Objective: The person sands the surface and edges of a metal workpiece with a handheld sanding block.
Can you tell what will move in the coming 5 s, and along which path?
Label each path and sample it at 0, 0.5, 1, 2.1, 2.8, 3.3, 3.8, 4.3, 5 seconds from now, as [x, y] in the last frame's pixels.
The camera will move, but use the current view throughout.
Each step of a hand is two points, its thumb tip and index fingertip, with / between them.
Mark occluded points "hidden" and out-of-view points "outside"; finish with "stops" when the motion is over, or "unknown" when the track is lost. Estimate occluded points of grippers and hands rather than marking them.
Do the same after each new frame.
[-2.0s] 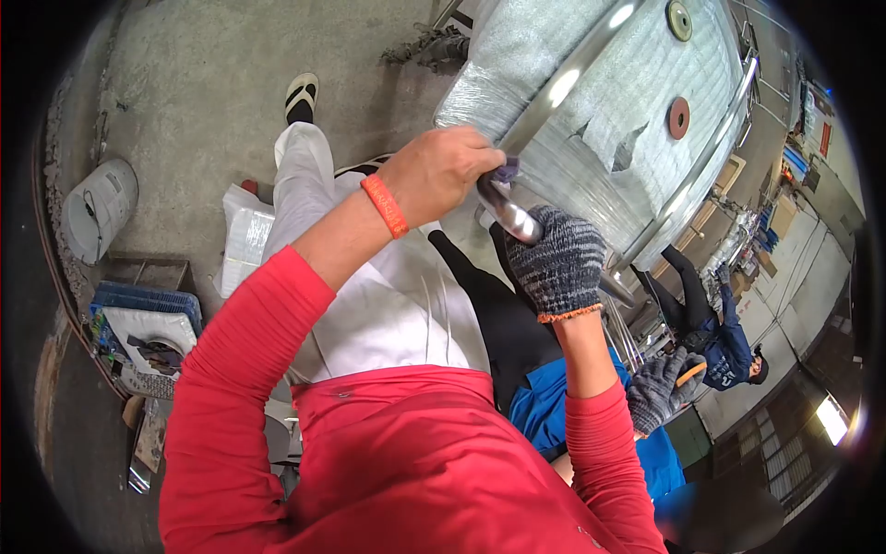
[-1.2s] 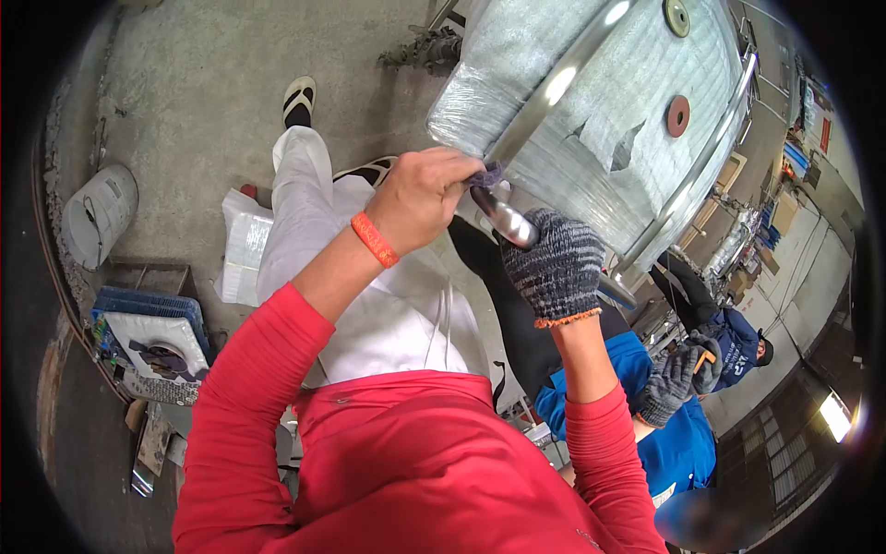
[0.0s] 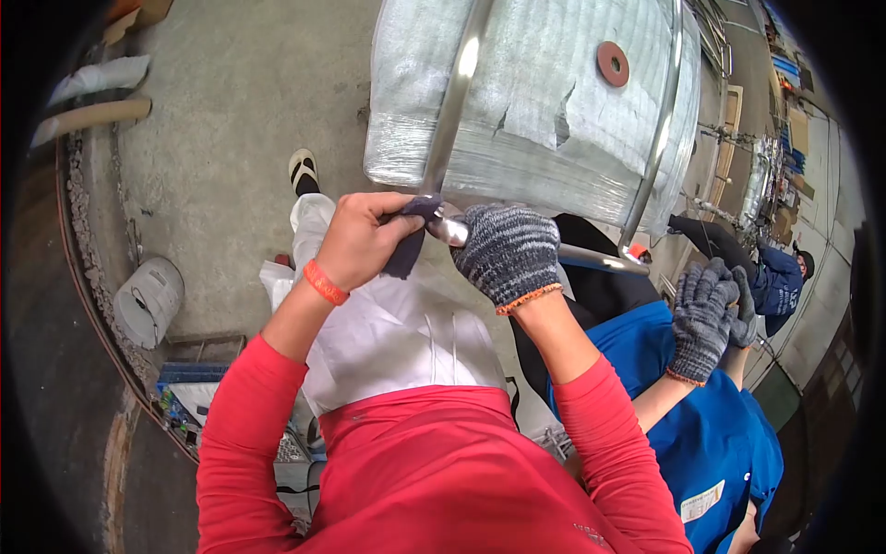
dark purple sanding pad: [411, 231] [450, 159] [419, 214] [413, 219] [415, 234] [408, 231] [410, 232] [420, 195] [419, 229]
U-shaped steel tube frame: [537, 248] [532, 247] [531, 247] [526, 246] [522, 250] [523, 250] [517, 246] [518, 245] [526, 247]
left hand: [417, 221]/[430, 207] [427, 158]/[437, 154] [419, 213]/[432, 202] [415, 210]/[426, 197] [411, 225]/[418, 211] [412, 227]/[417, 212] [406, 222]/[412, 209] [403, 202]/[416, 189] [416, 222]/[429, 206]
right hand: [449, 224]/[474, 228] [455, 228]/[473, 230] [454, 236]/[477, 231] [450, 242]/[477, 229] [436, 246]/[471, 232] [439, 247]/[476, 237] [437, 239]/[469, 236] [448, 238]/[467, 239] [452, 233]/[470, 235]

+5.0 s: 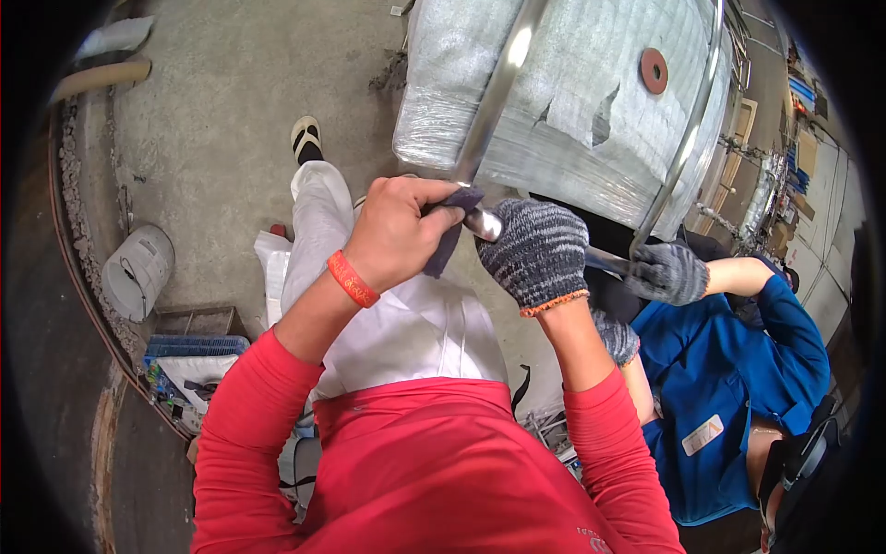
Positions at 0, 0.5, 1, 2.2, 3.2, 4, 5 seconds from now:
dark purple sanding pad: [454, 222] [455, 217] [445, 203] [502, 141] [485, 184] [451, 212] [546, 44]
left hand: [452, 213]/[466, 197] [456, 211]/[465, 193] [444, 200]/[461, 184] [474, 137]/[493, 133] [460, 187]/[476, 179] [453, 207]/[465, 195] [523, 36]/[530, 40]

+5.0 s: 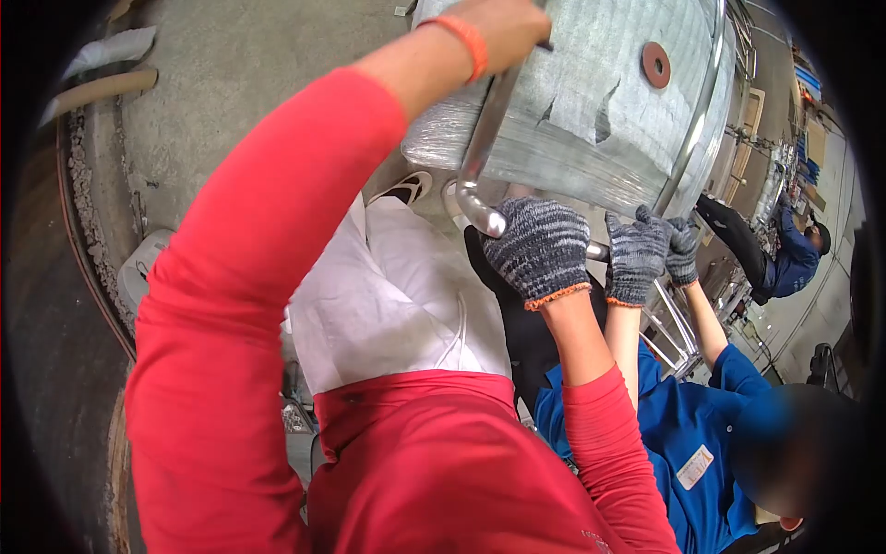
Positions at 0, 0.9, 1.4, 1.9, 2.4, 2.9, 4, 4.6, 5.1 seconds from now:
dark purple sanding pad: [544, 44] [441, 194] [454, 214] [455, 211] [450, 212] [449, 216] [461, 237] [286, 222] [554, 61]
U-shaped steel tube frame: [568, 244] [567, 245] [568, 244] [570, 243] [570, 240] [568, 239] [568, 240] [566, 235] [593, 243]
left hand: [520, 38]/[528, 41] [438, 199]/[446, 179] [452, 204]/[460, 193] [451, 209]/[458, 194] [451, 204]/[457, 189] [443, 206]/[451, 193] [454, 221]/[461, 204] [289, 200]/[292, 185] [540, 58]/[551, 52]
right hand: [481, 227]/[509, 228] [493, 222]/[508, 222] [487, 220]/[508, 226] [486, 227]/[509, 230] [483, 219]/[509, 227] [486, 223]/[509, 229] [475, 227]/[507, 226] [495, 205]/[505, 201] [562, 184]/[565, 186]

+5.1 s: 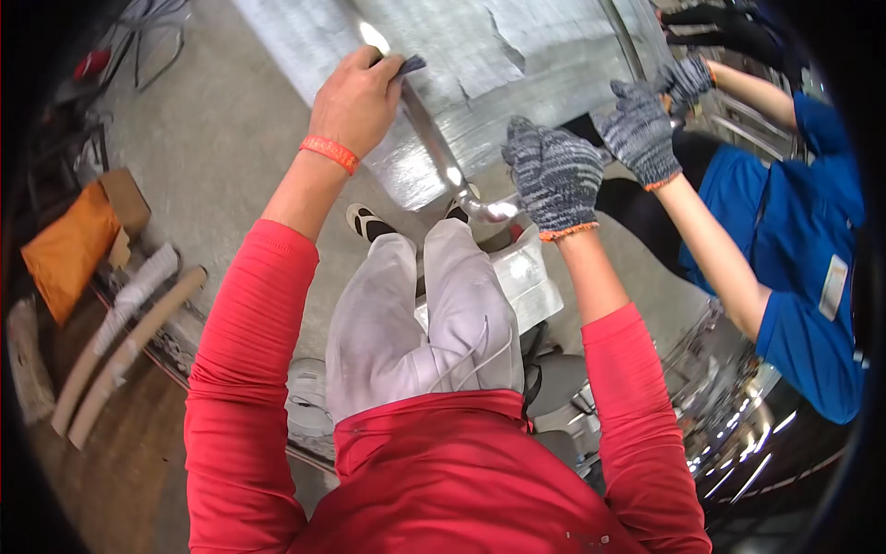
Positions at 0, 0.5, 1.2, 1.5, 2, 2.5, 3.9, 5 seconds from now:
dark purple sanding pad: [407, 65] [367, 102] [298, 184] [216, 144] [171, 118] [208, 63] [461, 200] outside
U-shaped steel tube frame: [588, 159] [561, 144] [592, 168] stops
left hand: [395, 76]/[398, 61] [454, 199]/[457, 195] [327, 209]/[317, 183] [215, 164]/[234, 139] [152, 137]/[165, 122] [195, 83]/[209, 68] [471, 187]/[477, 185] [260, 15]/[345, 28]
right hand: [515, 139]/[523, 135] [509, 161]/[515, 135] [327, 210]/[321, 182] [227, 144]/[236, 125] [189, 134]/[199, 118] [216, 95]/[229, 73] [458, 208]/[453, 213] [279, 16]/[315, 12]

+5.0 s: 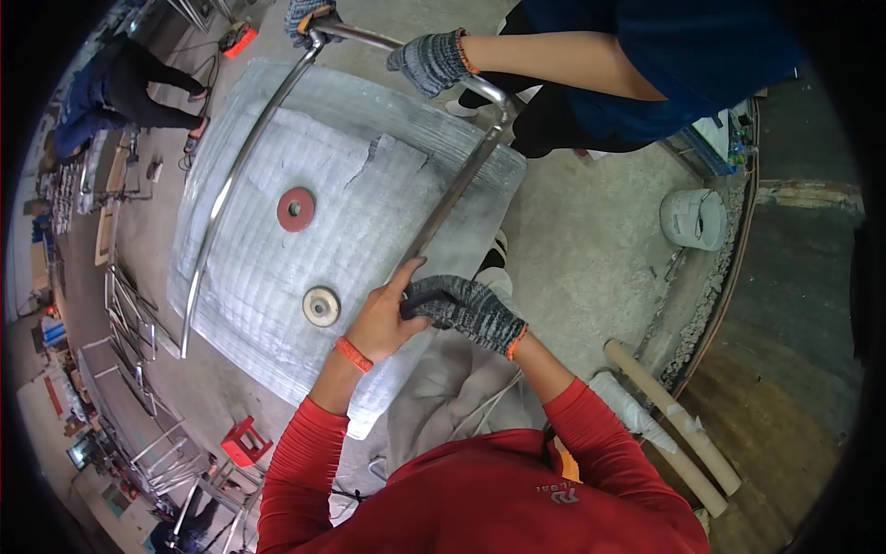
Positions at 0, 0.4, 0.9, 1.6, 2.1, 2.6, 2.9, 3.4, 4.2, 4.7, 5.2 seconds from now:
dark purple sanding pad: [408, 302] [397, 268] [440, 198] [483, 142] [476, 155] [461, 178] [420, 230] [417, 379] [426, 465] [469, 500] [484, 505]
U-shaped steel tube frame: [413, 54] [413, 54] [424, 60] [427, 61] [427, 66] [433, 64] [422, 64] [396, 47] [403, 52] [411, 50] [411, 50]
left hand: [435, 325]/[423, 263] [403, 274]/[389, 254] [444, 207]/[443, 203] [484, 158]/[484, 148] [478, 172]/[476, 166] [464, 193]/[462, 188] [430, 246]/[422, 239] [437, 384]/[385, 367] [436, 464]/[427, 465] [471, 492]/[470, 492] [488, 510]/[485, 512]
right hand: [430, 312]/[417, 291] [522, 182]/[518, 165] [478, 107]/[492, 92] [474, 110]/[492, 107] [483, 116]/[506, 109] [477, 116]/[500, 111] [480, 119]/[500, 119] [470, 112]/[493, 112] [458, 144]/[480, 141] [460, 184]/[480, 180] [432, 449]/[443, 433]

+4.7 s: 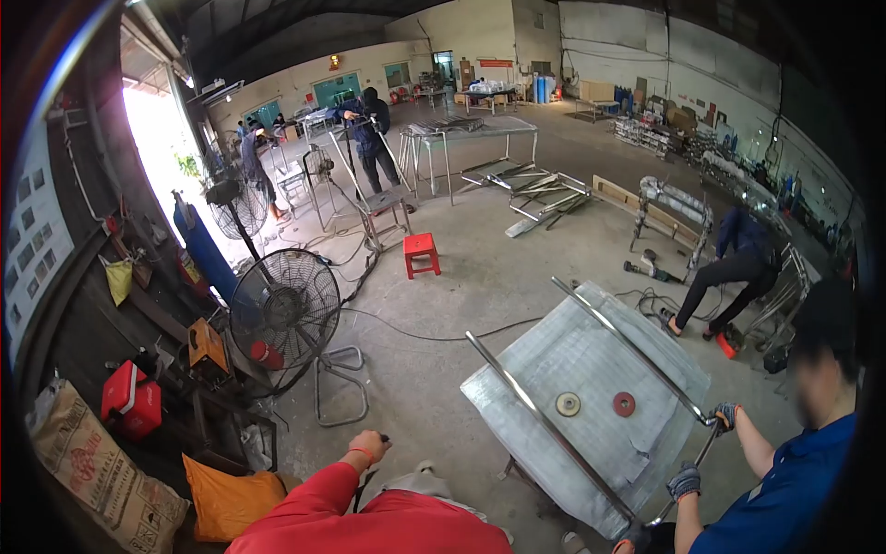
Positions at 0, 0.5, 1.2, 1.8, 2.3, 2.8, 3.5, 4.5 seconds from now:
dark purple sanding pad: [383, 439] [332, 437] [301, 439] [336, 429] [505, 454] [493, 405] [475, 388] hidden
left hand: [394, 445]/[387, 443] [325, 436]/[321, 432] [294, 449]/[292, 448] [326, 425]/[330, 426] [504, 462]/[512, 448] [486, 411]/[503, 404] [467, 390]/[473, 392] [380, 485]/[376, 485]
right hand: [614, 498]/[611, 511] [450, 437]/[455, 449] [407, 367]/[422, 381] [481, 443]/[494, 450] [521, 457]/[517, 455] [525, 455]/[524, 459] [492, 493]/[488, 503] [492, 452]/[500, 460]

